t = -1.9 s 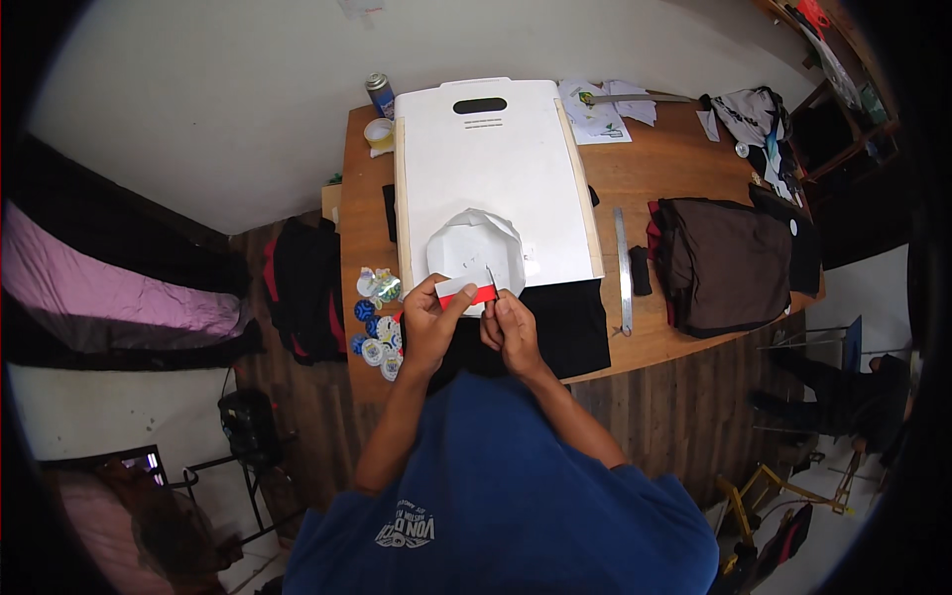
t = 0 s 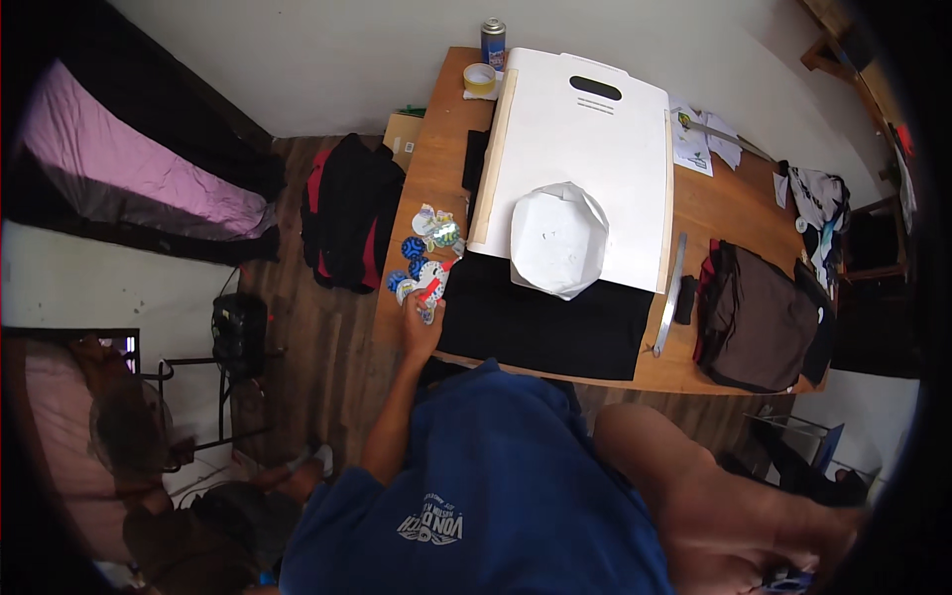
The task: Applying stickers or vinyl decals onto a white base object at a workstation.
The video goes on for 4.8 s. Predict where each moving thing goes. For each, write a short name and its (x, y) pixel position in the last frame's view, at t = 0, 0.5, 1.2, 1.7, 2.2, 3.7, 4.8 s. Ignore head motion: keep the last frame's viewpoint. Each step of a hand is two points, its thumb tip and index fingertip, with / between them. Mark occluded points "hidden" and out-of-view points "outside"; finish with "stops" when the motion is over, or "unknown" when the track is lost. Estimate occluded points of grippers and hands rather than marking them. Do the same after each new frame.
small blue-handled thread snips: hidden hidden (796, 386) (652, 334) (645, 336) (647, 325) (649, 322)
round green and yellow patch: (445, 234) (445, 234) (445, 234) (445, 234) (447, 239) (443, 211) (439, 193)
left hand: (435, 299)/(419, 289) (430, 291)/(417, 283) (450, 280)/(435, 260) (449, 255)/(434, 238) (446, 248)/(438, 234) (444, 227)/(441, 204) (424, 239)/(424, 217)

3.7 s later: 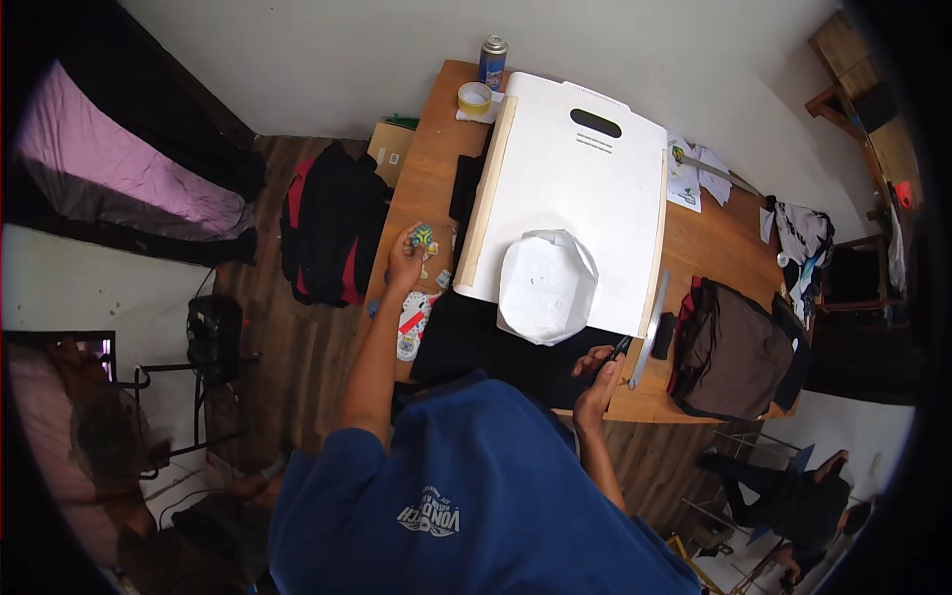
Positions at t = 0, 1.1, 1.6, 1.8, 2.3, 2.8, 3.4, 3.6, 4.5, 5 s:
small blue-handled thread snips: (617, 351) (620, 348) (623, 345) (623, 344) (622, 343) (610, 342) (595, 341) (586, 339) (539, 301) (523, 308)
round white patch with blue, yellow and black pattern: hidden (418, 252) (417, 257) (419, 256) (418, 255) (406, 254) (403, 225) (430, 245) (505, 289) (495, 292)
left hand: (420, 240)/(418, 217) (400, 252)/(401, 229) (406, 263)/(398, 244) (410, 261)/(400, 241) (410, 262)/(401, 246) (402, 248)/(398, 244) (397, 240)/(390, 226) (426, 267)/(415, 249) (487, 295)/(485, 278) (490, 287)/(489, 270)
right hand: (609, 358)/(592, 355) (614, 354)/(598, 349) (616, 350)/(599, 346) (615, 350)/(598, 346) (613, 351)/(596, 346) (605, 350)/(587, 346) (590, 348)/(573, 344) (578, 347)/(562, 343) (509, 291)/(512, 294) (491, 300)/(498, 308)

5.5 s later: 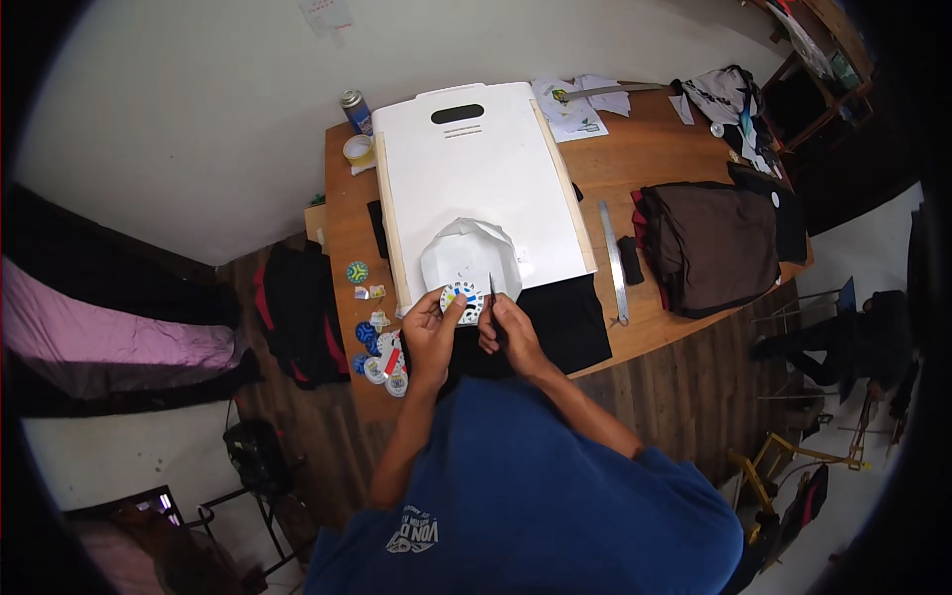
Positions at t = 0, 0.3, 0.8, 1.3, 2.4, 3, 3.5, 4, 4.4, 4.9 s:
small blue-handled thread snips: (494, 302) (490, 298) (491, 301) (489, 307) (488, 304) (486, 304) (496, 298) (510, 302) (499, 314) (508, 319)
round white patch with blue, yellow and black pattern: (461, 303) (463, 306) (466, 311) (466, 312) (467, 312) (467, 313) (467, 315) (478, 304) (470, 308) (475, 324)
right hand: (492, 301)/(476, 314) (495, 301)/(477, 321) (495, 305)/(486, 327) (494, 310)/(488, 334) (492, 309)/(488, 333) (492, 310)/(488, 334) (499, 305)/(486, 321) (485, 297)/(486, 297) (477, 313)/(476, 311) (485, 323)/(486, 322)

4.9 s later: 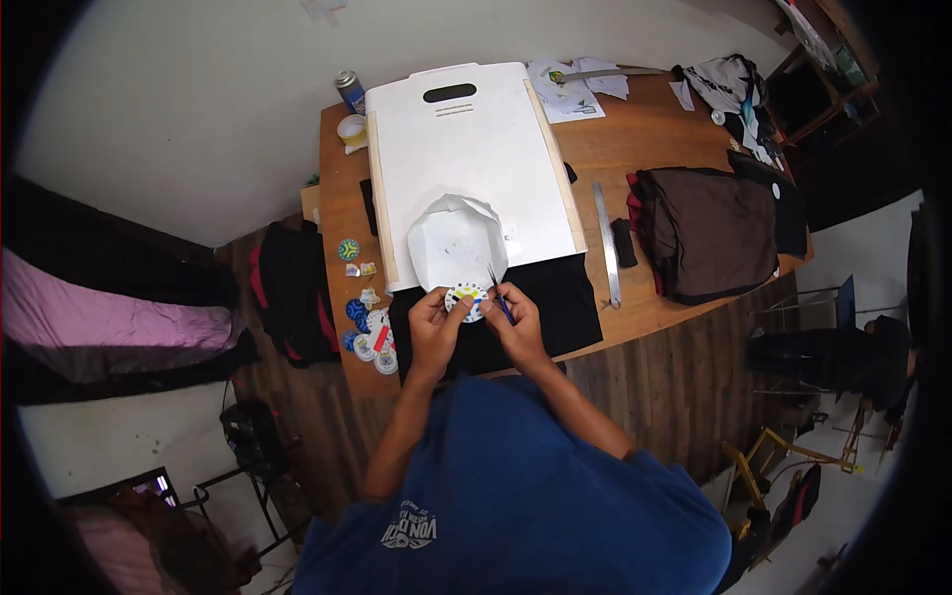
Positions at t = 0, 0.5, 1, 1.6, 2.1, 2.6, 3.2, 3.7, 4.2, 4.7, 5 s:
small blue-handled thread snips: (500, 299) (491, 297) (488, 305) (480, 289) (487, 271) (485, 291) (544, 290) (547, 283) (552, 286) (558, 288) (552, 283)
round white patch with blue, yellow and black pattern: (467, 303) (461, 309) (460, 303) (454, 297) (452, 297) (455, 286) (354, 296) (375, 293) stops
left hand: (462, 297)/(462, 292) (458, 299)/(458, 296) (457, 298)/(457, 290) (456, 293)/(455, 287) (453, 293)/(453, 284) (453, 285)/(452, 285) (362, 292)/(364, 291) (446, 335)/(419, 315) (473, 350)/(458, 323) (460, 347)/(452, 326) (418, 328)/(402, 312)
right hand: (477, 302)/(478, 301) (488, 303)/(475, 310) (491, 299)/(477, 323) (486, 292)/(475, 316) (485, 282)/(472, 294) (465, 294)/(465, 294) (527, 289)/(527, 296) (532, 287)/(533, 294) (535, 286)/(536, 293) (542, 291)/(543, 299) (536, 286)/(538, 294)

